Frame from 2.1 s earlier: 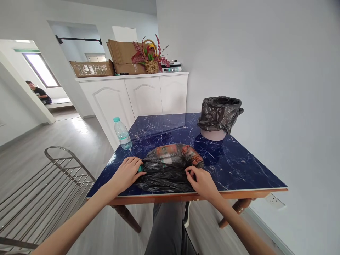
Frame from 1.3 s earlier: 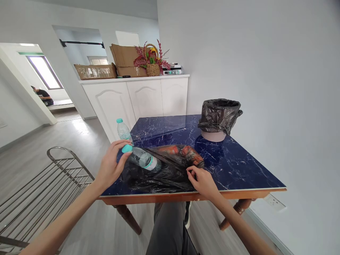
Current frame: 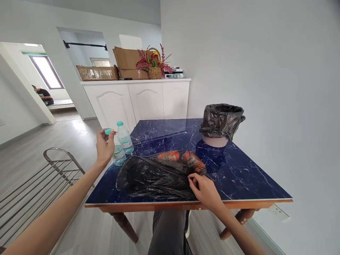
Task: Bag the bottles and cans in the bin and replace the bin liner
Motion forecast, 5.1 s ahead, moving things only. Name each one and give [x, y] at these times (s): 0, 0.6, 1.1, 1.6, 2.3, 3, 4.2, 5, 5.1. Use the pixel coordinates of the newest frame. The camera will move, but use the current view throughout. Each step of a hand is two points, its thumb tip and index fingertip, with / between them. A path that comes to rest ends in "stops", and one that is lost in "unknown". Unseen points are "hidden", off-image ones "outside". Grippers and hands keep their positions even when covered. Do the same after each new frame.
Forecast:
orange soda can: [169, 156] [169, 156] [169, 156] [170, 161] [172, 168] [151, 173] [106, 170] stops
loose black plastic bag: [159, 176] [158, 180] [162, 176] [174, 176] [179, 179] [182, 180] [176, 178] [177, 180] [177, 181]
left hand: [113, 131]/[109, 130] [98, 144]/[94, 139] [159, 168]/[162, 161] [175, 164]/[175, 159] [172, 175]/[173, 166] [156, 186]/[149, 161] [116, 161]/[96, 158] [119, 180]/[117, 162] [143, 200]/[152, 184]
right hand: [190, 180]/[187, 180] [193, 185]/[189, 179] [169, 176]/[159, 168] [187, 161]/[189, 158] [195, 168]/[197, 159] [195, 169]/[198, 157] stops

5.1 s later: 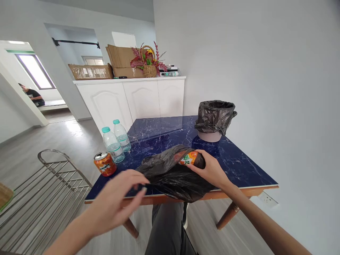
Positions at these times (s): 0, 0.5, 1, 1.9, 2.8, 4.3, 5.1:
orange soda can: [191, 159] [181, 168] [179, 169] [127, 162] [122, 158] stops
loose black plastic bag: [173, 174] [176, 187] [176, 190] [189, 171] [188, 172] [190, 185] [187, 178]
left hand: [141, 190]/[149, 176] [174, 178]/[173, 152] [175, 177]/[178, 159] [138, 165]/[127, 159] [140, 171]/[136, 163] [147, 189]/[152, 188] [138, 174]/[141, 171]
right hand: [189, 164]/[193, 153] [186, 174]/[187, 160] [183, 177]/[184, 161] [203, 164]/[203, 158] [204, 165]/[203, 158] [223, 166]/[227, 168] [228, 158]/[234, 161]

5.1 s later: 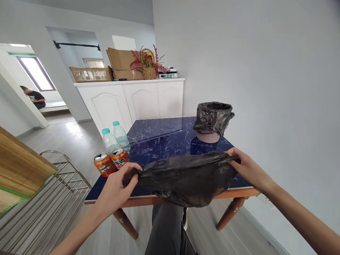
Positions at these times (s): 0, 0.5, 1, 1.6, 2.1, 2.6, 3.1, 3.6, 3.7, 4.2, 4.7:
loose black plastic bag: [185, 178] [184, 176] [181, 188] [191, 183] [187, 189] [183, 190] [177, 184] [176, 176] [175, 177] [169, 170] [172, 171]
left hand: [137, 174]/[140, 171] [146, 207]/[154, 209] [164, 161]/[162, 159] [171, 170]/[166, 171] [171, 161]/[166, 163] [175, 159]/[176, 167] [169, 157]/[167, 155] [152, 147]/[148, 147] [152, 148]/[146, 145] [149, 138]/[149, 130] [161, 166]/[160, 155]
right hand: [225, 158]/[230, 161] [218, 167]/[219, 164] [218, 173]/[220, 164] [230, 145]/[228, 146] [196, 187]/[192, 171] [208, 182]/[212, 171] [196, 161]/[195, 148] [206, 155]/[205, 144] [195, 160]/[194, 148] [176, 173]/[177, 159] [186, 201]/[171, 183]

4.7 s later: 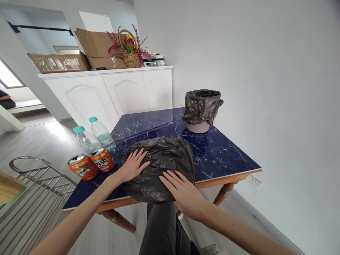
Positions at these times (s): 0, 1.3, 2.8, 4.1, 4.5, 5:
loose black plastic bag: [159, 168] [165, 157] [163, 164] [167, 165] [173, 167] [172, 167]
left hand: [148, 164]/[147, 152] [138, 165]/[140, 157] [131, 201]/[137, 183] [169, 181]/[174, 170] [171, 181]/[174, 167] [170, 182]/[175, 167]
right hand: [175, 198]/[158, 181] [164, 157]/[163, 148] [179, 157]/[176, 149] [175, 156]/[175, 140] [170, 162]/[169, 152] [171, 162]/[169, 153]

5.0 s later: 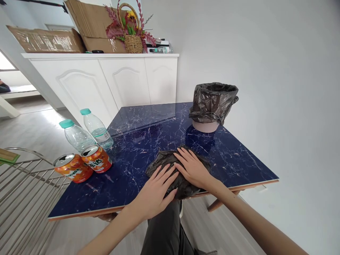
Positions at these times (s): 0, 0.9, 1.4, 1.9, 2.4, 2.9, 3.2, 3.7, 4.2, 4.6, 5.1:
loose black plastic bag: [178, 172] [179, 176] [179, 171] [178, 168] [176, 170] [192, 156] [212, 142] [217, 141] [221, 139] stops
left hand: [176, 191]/[181, 173] [164, 200]/[170, 184] [166, 169]/[171, 153] [164, 177]/[170, 162] [158, 172]/[159, 157] stops
right hand: [176, 166]/[174, 154] [191, 198]/[173, 186] [180, 178]/[172, 161] [174, 178]/[172, 161] [185, 166]/[183, 154] [205, 150]/[202, 143] [217, 138]/[219, 129] [212, 145]/[211, 137] [208, 155]/[209, 141] [210, 158]/[212, 146] [215, 156]/[211, 149]

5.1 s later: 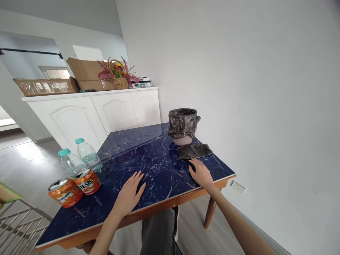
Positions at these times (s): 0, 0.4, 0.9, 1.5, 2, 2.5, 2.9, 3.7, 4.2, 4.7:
left hand: [145, 186]/[145, 174] [144, 186]/[145, 175] [144, 186]/[145, 175] [144, 186]/[145, 177] [144, 186]/[144, 177] [143, 187]/[144, 178] [143, 187]/[145, 178] [143, 187]/[145, 179] [90, 189]/[90, 179] [79, 145]/[64, 139]

